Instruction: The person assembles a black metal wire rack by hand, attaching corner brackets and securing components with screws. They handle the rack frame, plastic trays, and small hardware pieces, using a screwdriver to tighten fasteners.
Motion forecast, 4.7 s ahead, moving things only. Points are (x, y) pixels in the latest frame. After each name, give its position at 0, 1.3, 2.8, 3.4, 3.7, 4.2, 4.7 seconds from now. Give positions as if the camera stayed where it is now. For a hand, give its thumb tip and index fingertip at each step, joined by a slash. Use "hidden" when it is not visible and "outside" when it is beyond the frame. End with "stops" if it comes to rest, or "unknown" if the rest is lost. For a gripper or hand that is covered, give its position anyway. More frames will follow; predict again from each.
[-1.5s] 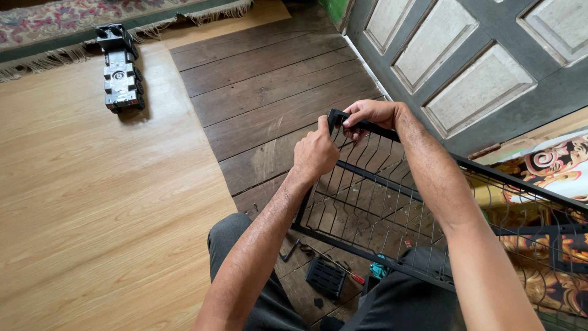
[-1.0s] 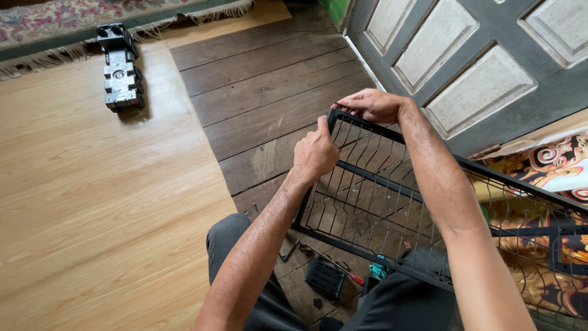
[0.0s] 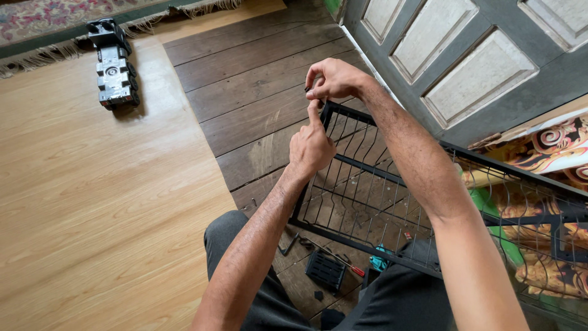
small black screw: (309, 93) (310, 100) (312, 104) (311, 105) (312, 106) (314, 106) hidden
left hand: (322, 139)/(309, 98) (326, 135)/(311, 105) (321, 125)/(296, 100) (328, 136)/(296, 102) (330, 136)/(297, 99) (327, 134)/(302, 101) (324, 131)/(315, 104)
right hand: (308, 96)/(308, 88) (313, 102)/(307, 94) (331, 109)/(326, 115) (333, 104)/(329, 111) stops

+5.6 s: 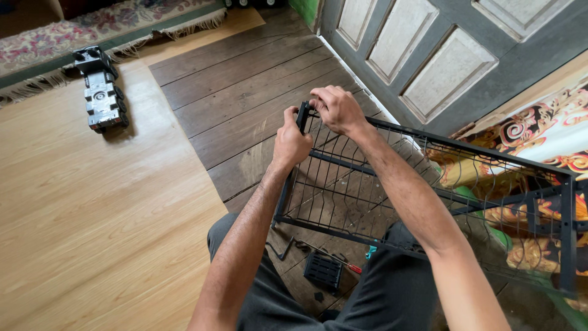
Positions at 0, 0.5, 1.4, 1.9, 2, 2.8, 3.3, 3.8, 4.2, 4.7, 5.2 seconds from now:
black metal wire rack: (421, 198) (429, 190) (432, 196) (424, 199) (425, 199) (416, 203) (413, 201) (411, 202) (410, 197) (411, 197) (404, 201)
left hand: (304, 135)/(294, 107) (308, 133)/(299, 105) (401, 157)/(405, 128) (422, 165)/(413, 130) (437, 169)/(429, 133) (517, 297)/(571, 269) (532, 294)/(578, 279) (551, 296)/(587, 283) (576, 296)/outside (568, 310)/outside outside/(582, 329)
right hand: (310, 103)/(312, 95) (359, 146)/(365, 111) (389, 155)/(403, 117) (529, 179)/(560, 157) (556, 192)/outside (575, 211)/outside (586, 210)/outside (580, 200)/(583, 205) (587, 201)/outside outside outside

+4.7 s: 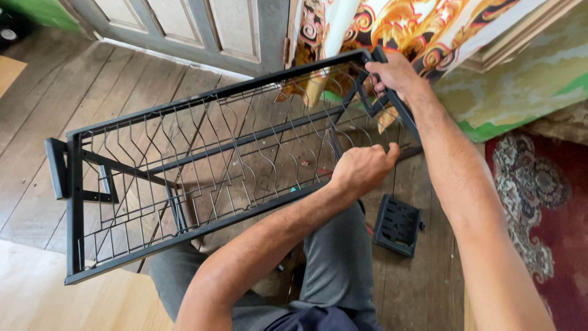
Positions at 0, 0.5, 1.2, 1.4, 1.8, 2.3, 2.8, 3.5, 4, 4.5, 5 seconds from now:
black metal wire rack: (234, 161) (231, 171) (231, 173) (234, 174) (246, 171) (244, 169) (240, 171) (241, 162) (237, 157) stops
left hand: (379, 162)/(392, 141) (380, 187)/(390, 171) (375, 205)/(385, 191) (372, 204)/(386, 187) (376, 193)/(396, 175) (363, 200)/(381, 181) (356, 196)/(366, 182) (344, 189)/(354, 173) (334, 180)/(345, 165) (330, 177)/(342, 162) (330, 170)/(341, 156)
right hand: (368, 66)/(373, 69) (375, 86)/(378, 90) (382, 102)/(383, 102) (379, 101)/(383, 101) (374, 95)/(377, 98) (369, 93)/(368, 94) (382, 81)/(371, 100) (396, 87)/(366, 99) (393, 87)/(366, 99) (378, 101)/(375, 101) (385, 115)/(379, 108)

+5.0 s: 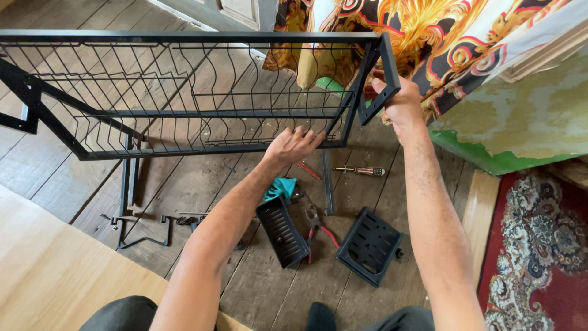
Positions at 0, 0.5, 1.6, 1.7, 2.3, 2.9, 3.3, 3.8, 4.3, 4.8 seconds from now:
black metal wire rack: (202, 97) (205, 95) (210, 94) (223, 142) stops
teal cloth: (280, 189) (280, 189) (280, 189) (280, 189) (280, 189) (280, 189) (269, 184) (279, 170) (271, 168) (253, 174)
left hand: (307, 143)/(322, 129) (310, 136)/(322, 123) (304, 133)/(314, 120) (304, 136)/(313, 123) (288, 180)/(288, 177) (271, 194)/(283, 188) (279, 180)/(279, 173) (298, 159)/(298, 156) (286, 171)/(289, 164) (247, 183)/(252, 176)
right hand: (376, 82)/(372, 75) (376, 103)/(376, 93) (361, 134)/(360, 126) (358, 139)/(357, 131) (313, 188)/(310, 181) (296, 210)/(292, 195) (295, 211)/(295, 193) (296, 183)/(299, 177) (292, 162)/(290, 157) (287, 156)/(289, 158)

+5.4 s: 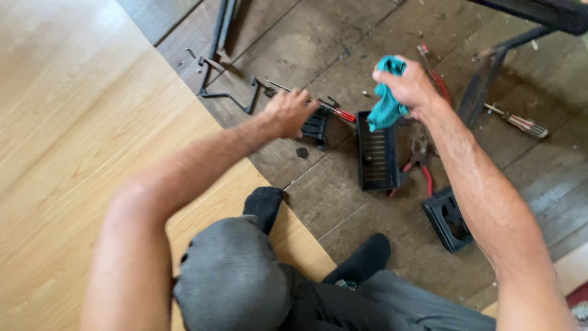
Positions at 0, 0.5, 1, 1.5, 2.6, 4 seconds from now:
teal cloth: (386, 95) (358, 118) (355, 103) (355, 123) (417, 114) (407, 134)
small black slotted utensil holder: (313, 123) (310, 115) (250, 109) (280, 99) (299, 97) (293, 114)
long black slotted tray: (378, 154) (378, 154) (378, 154) (371, 127) (398, 98) (419, 106)
left hand: (298, 137)/(316, 103) (304, 137)/(320, 95) (251, 136)/(254, 90) (273, 124)/(283, 85) (324, 108)/(336, 78) (320, 114)/(321, 91)
right hand: (374, 74)/(376, 70) (352, 112)/(356, 105) (355, 99)/(360, 93) (348, 136)/(367, 130) (400, 109)/(410, 102) (426, 123)/(422, 118)

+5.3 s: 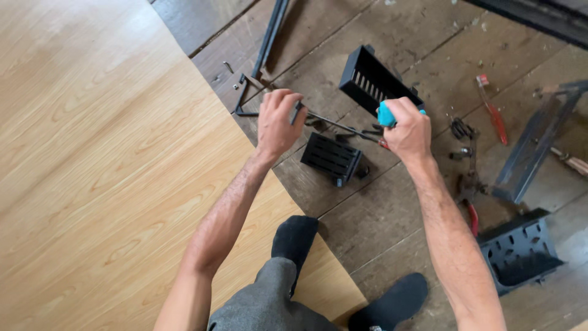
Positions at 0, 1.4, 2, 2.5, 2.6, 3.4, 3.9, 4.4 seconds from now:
teal cloth: (390, 114) (367, 109) (402, 161) (442, 164) (438, 165) (414, 178) (417, 173) (436, 176)
small black slotted utensil holder: (331, 157) (331, 157) (334, 152) (320, 140) (324, 141) (332, 161) (356, 143) (373, 146)
left hand: (305, 111)/(300, 96) (266, 94)/(240, 67) (325, 175)/(346, 128) (329, 134)/(318, 139) (335, 135)/(321, 137) (351, 168)/(328, 140) (354, 166)/(367, 121) (354, 170)/(389, 139)
right hand: (387, 117)/(384, 107) (380, 110)/(369, 96) (417, 162)/(407, 146) (453, 159)/(448, 145) (448, 160)/(441, 147) (421, 179)/(415, 165) (415, 179)/(427, 155) (526, 241)/(524, 222)

